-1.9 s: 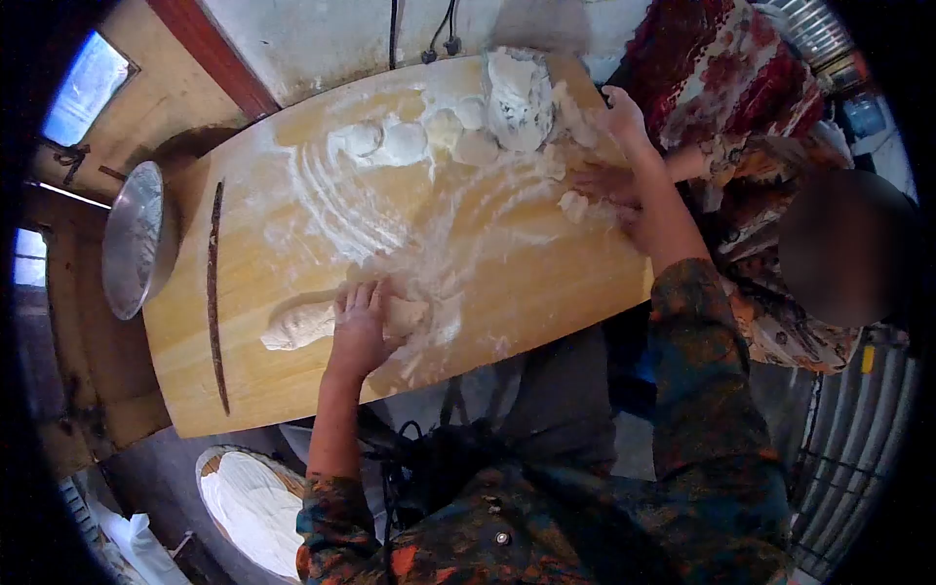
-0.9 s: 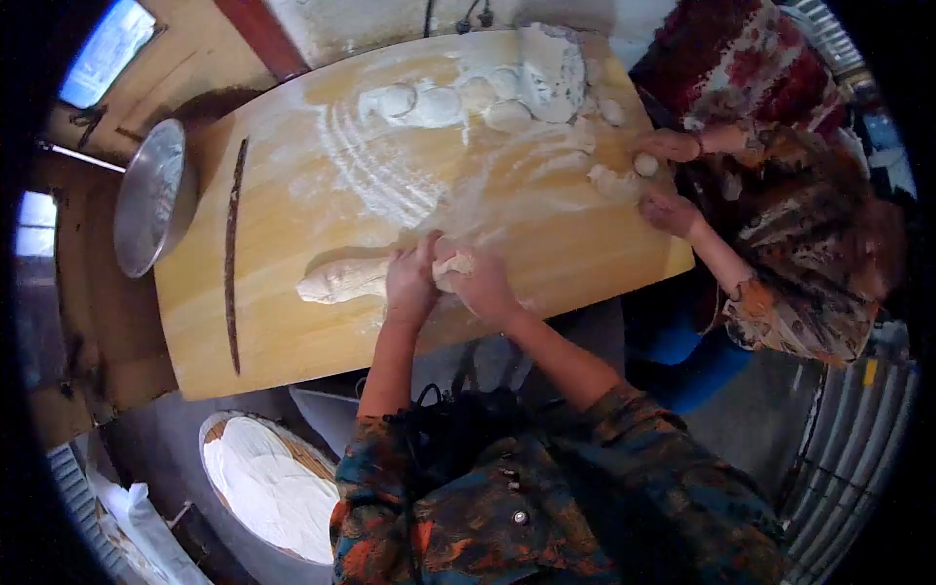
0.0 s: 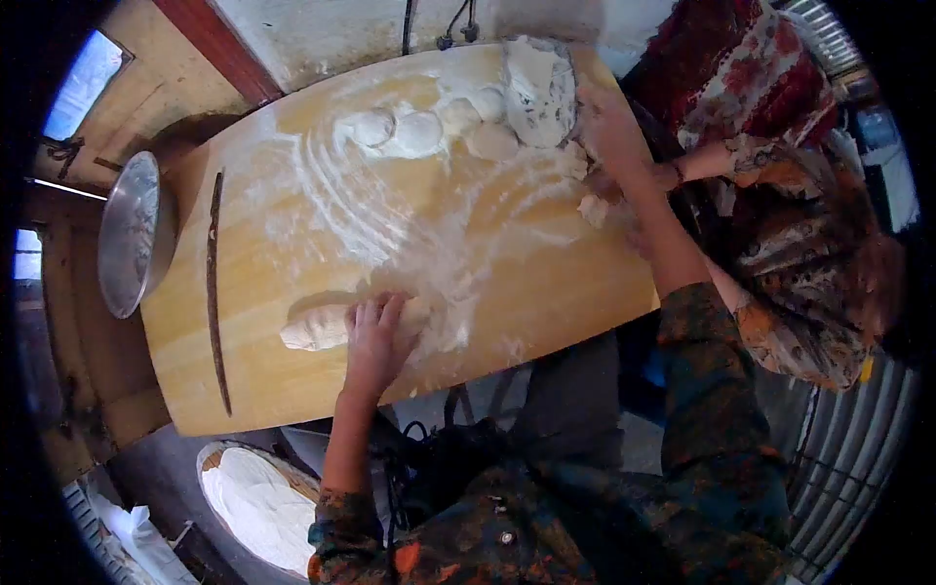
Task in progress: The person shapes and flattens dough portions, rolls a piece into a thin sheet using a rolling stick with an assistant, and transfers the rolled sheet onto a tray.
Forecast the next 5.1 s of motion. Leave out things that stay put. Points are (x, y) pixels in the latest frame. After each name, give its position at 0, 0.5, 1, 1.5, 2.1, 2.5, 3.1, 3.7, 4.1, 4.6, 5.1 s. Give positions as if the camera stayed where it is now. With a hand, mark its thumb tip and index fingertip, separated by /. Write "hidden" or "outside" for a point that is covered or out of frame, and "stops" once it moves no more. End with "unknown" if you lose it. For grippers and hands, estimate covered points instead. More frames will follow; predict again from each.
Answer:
long dough log: (355, 322) (351, 318) (365, 318) (368, 317) (405, 302) (399, 315) (398, 322) (385, 327) (393, 332) (386, 327) (382, 335)
small dough lump: hidden hidden hidden hidden hidden hidden hidden hidden (451, 323) (643, 141) (597, 132)
left hand: (415, 337)/(403, 297) (413, 327)/(401, 291) (421, 318)/(407, 283) (397, 333)/(376, 297) (395, 327)/(384, 291) (400, 348)/(379, 298) (438, 310)/(413, 267) (433, 308)/(421, 275) (435, 308)/(437, 295) (445, 317)/(427, 274) (424, 336)/(421, 309)
right hand: (583, 116)/(580, 98) (514, 105)/(513, 93) (413, 302)/(408, 265) (430, 310)/(419, 283) (455, 297)/(444, 269) (465, 295)/(457, 266) (462, 301)/(455, 269) (424, 317)/(419, 285) (445, 329)/(442, 308) (635, 153)/(636, 124) (482, 295)/(484, 254)

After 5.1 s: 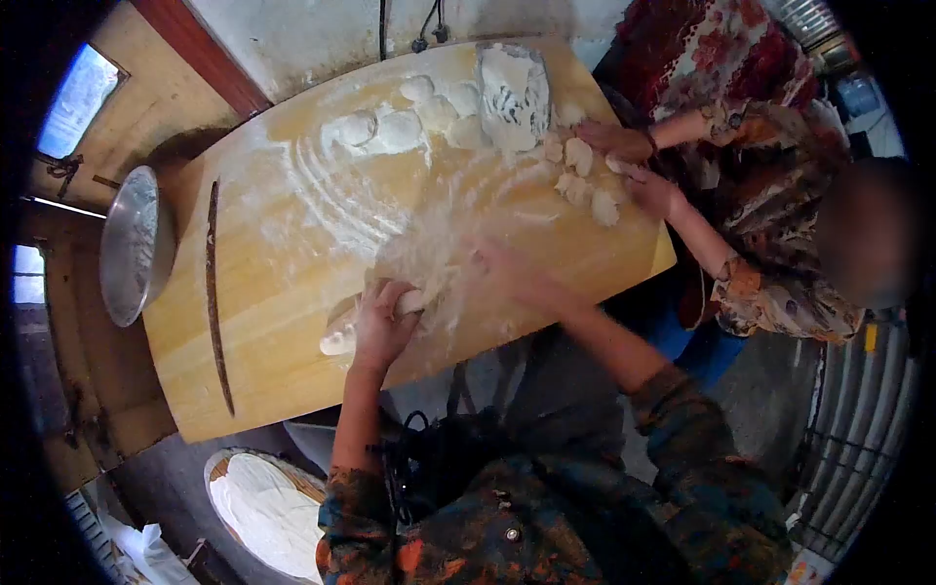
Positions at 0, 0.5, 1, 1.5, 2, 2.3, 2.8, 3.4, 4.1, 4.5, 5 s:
long dough log: (374, 319) (363, 332) (364, 327) (359, 325) (349, 326) (351, 337) (351, 319) (358, 322) (367, 315) (363, 322) (371, 322)
small dough lump: hidden hidden hidden hidden hidden (388, 344) (592, 105) hidden hidden hidden hidden
small dough lump: hidden hidden hidden hidden hidden hidden hidden hidden (455, 326) (572, 118) hidden
left hand: (415, 317)/(410, 291) (414, 322)/(390, 279) (422, 314)/(393, 276) (385, 339)/(365, 308) (386, 326)/(360, 286) (376, 305)/(355, 282) (372, 336)/(349, 307) (375, 329)/(353, 302) (386, 312)/(370, 288) (377, 340)/(359, 311) (383, 345)/(350, 314)
right hand: (466, 271)/(466, 233) (394, 321)/(389, 298) (515, 258)/(494, 218) (470, 234)/(470, 199) (370, 326)/(363, 308) (401, 335)/(374, 310) (586, 105)/(589, 82) (371, 326)/(369, 291) (459, 321)/(432, 291) (566, 108)/(576, 76) (374, 334)/(366, 305)

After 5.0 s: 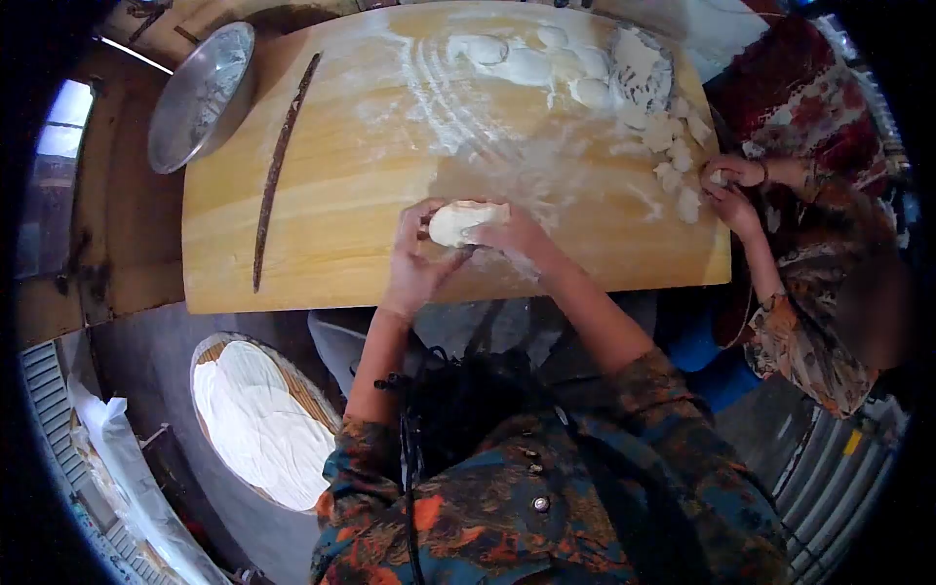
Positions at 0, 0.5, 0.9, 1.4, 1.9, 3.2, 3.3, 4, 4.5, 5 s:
long dough log: (465, 224) (481, 241) (478, 274) (491, 325) (503, 556) hidden hidden hidden hidden hidden
flat dough round: (526, 67) (526, 67) (526, 67) (526, 67) (526, 67) (526, 67) (526, 67) (526, 67) (511, 106) (497, 215)
left hand: (474, 248)/(453, 205) (485, 256)/(479, 230) (471, 286)/(466, 266) (483, 332)/(471, 312) (507, 553)/(498, 556) (428, 430)/(414, 441) (403, 457)/(396, 473) (421, 303)/(419, 316) (463, 238)/(463, 241) (401, 235)/(388, 216)
right hand: (462, 237)/(457, 209) (487, 241)/(479, 224) (509, 261)/(496, 248) (496, 345)/(501, 316) (554, 309)/(556, 290) (682, 56)/(683, 40) (692, 32)/(700, 22) (596, 74)/(594, 61) (506, 122)/(509, 102) (467, 233)/(464, 196)

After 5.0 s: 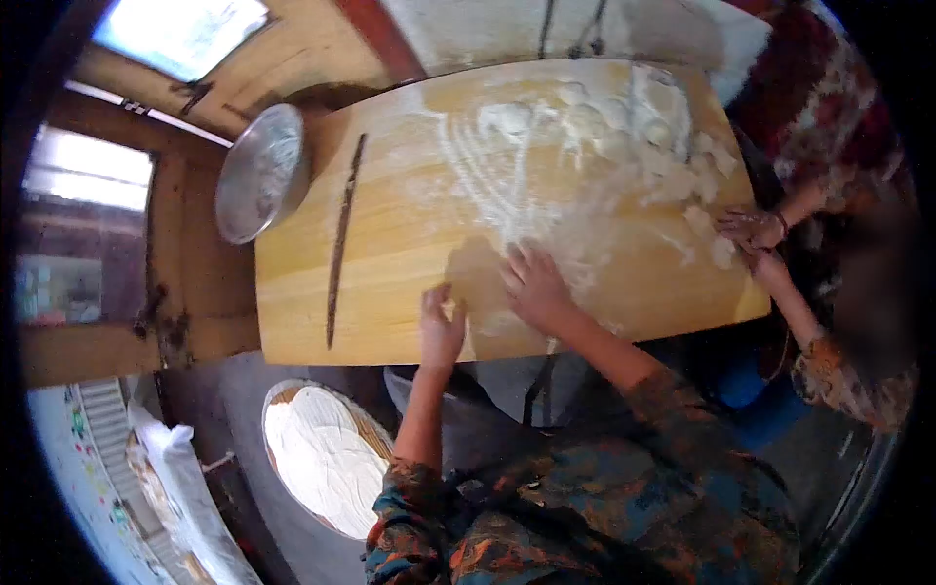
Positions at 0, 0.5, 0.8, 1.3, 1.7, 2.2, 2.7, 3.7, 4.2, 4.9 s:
flat dough round: (535, 281) (546, 254) (546, 254) (546, 254) (546, 254) (546, 254) (552, 261) (530, 186) (522, 219) (542, 256)
floury dough round: (509, 120) (509, 120) (509, 120) (509, 120) (526, 113) (514, 201) hidden hidden hidden hidden
left hand: (453, 303)/(441, 287) (353, 299)/(342, 297) stops
right hand: (511, 298)/(506, 265) (476, 198)/(470, 161) (356, 219)/(351, 190) (446, 151)/(474, 123) (510, 124)/(514, 95) (520, 220)/(507, 195) (552, 254)/(557, 236) (537, 194)/(537, 175) (507, 241)/(505, 207) (576, 297)/(595, 252)

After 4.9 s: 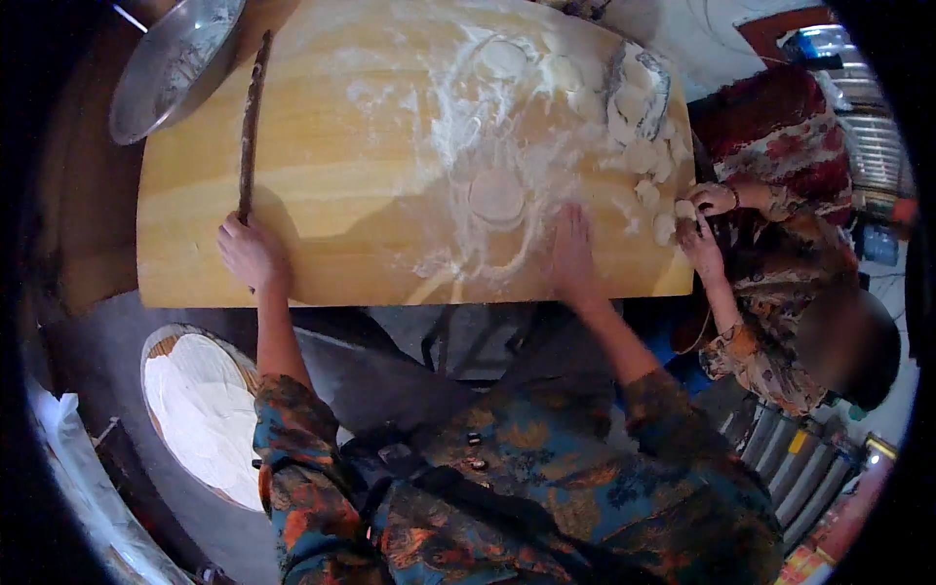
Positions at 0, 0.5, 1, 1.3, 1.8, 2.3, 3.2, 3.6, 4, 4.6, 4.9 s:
dark wooden rolling stick: (249, 143) (249, 149) (249, 146) (250, 146) (249, 146) (340, 124) (483, 223) (483, 206) (485, 197) (487, 209) (486, 185)
flat dough round: (497, 196) (497, 196) (497, 196) (497, 196) (497, 196) (485, 212) (478, 207) (478, 207) (493, 203) (494, 183) (494, 183)
left hand: (250, 216)/(237, 216) (248, 218)/(237, 219) (250, 216)/(238, 216) (250, 217)/(237, 216) (250, 217)/(236, 217) (303, 219)/(292, 209) (400, 236)/(398, 218) (407, 198)/(388, 165) (473, 180)/(468, 161) (426, 175)/(407, 144) (441, 156)/(429, 130)
right hand: (527, 246)/(557, 202) (428, 282)/(447, 223) (396, 304)/(370, 269) (481, 193)/(475, 158) (399, 280)/(391, 238) (488, 227)/(492, 188) (539, 226)/(550, 188) (542, 211)/(551, 174) (529, 212)/(534, 180) (526, 201)/(538, 160) (517, 184)/(535, 143)

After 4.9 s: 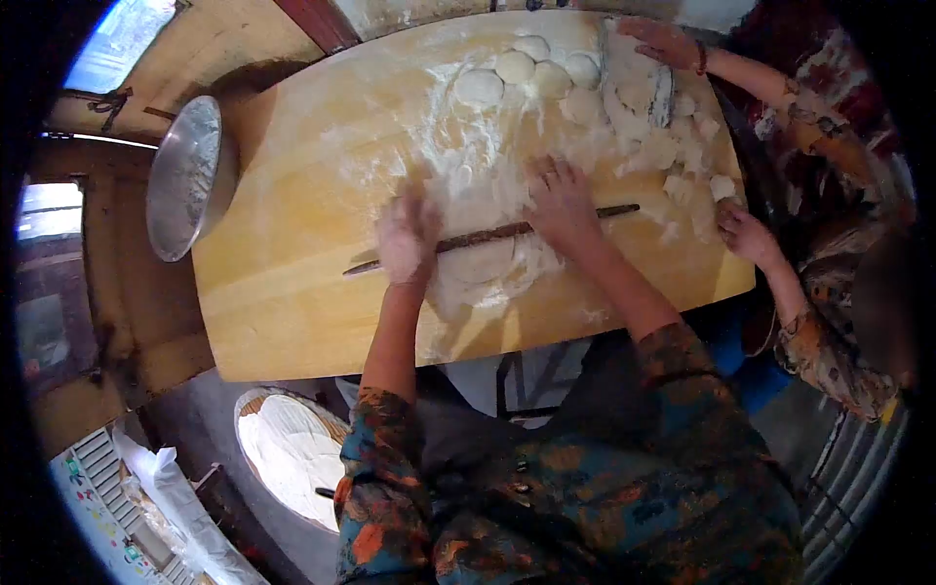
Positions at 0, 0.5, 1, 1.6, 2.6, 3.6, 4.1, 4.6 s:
dark wooden rolling stick: (491, 234) (480, 222) (485, 229) (538, 289) (488, 238) (493, 254) (488, 297) (479, 270)
flat dough round: (477, 246) (477, 246) (468, 242) (489, 289) (466, 246) stops
left hand: (438, 219)/(419, 196) (397, 207)/(373, 188) (431, 228)/(418, 217) (470, 284)/(455, 273) (407, 213)/(382, 185) (431, 290)/(418, 271) (441, 313)/(434, 298) (418, 285)/(403, 265)
right hand: (527, 222)/(533, 173) (506, 194)/(519, 154) (518, 219)/(517, 187) (555, 279)/(541, 270) (526, 200)/(529, 159) (612, 53)/(609, 47) (481, 267)/(468, 238) (530, 283)/(526, 242)

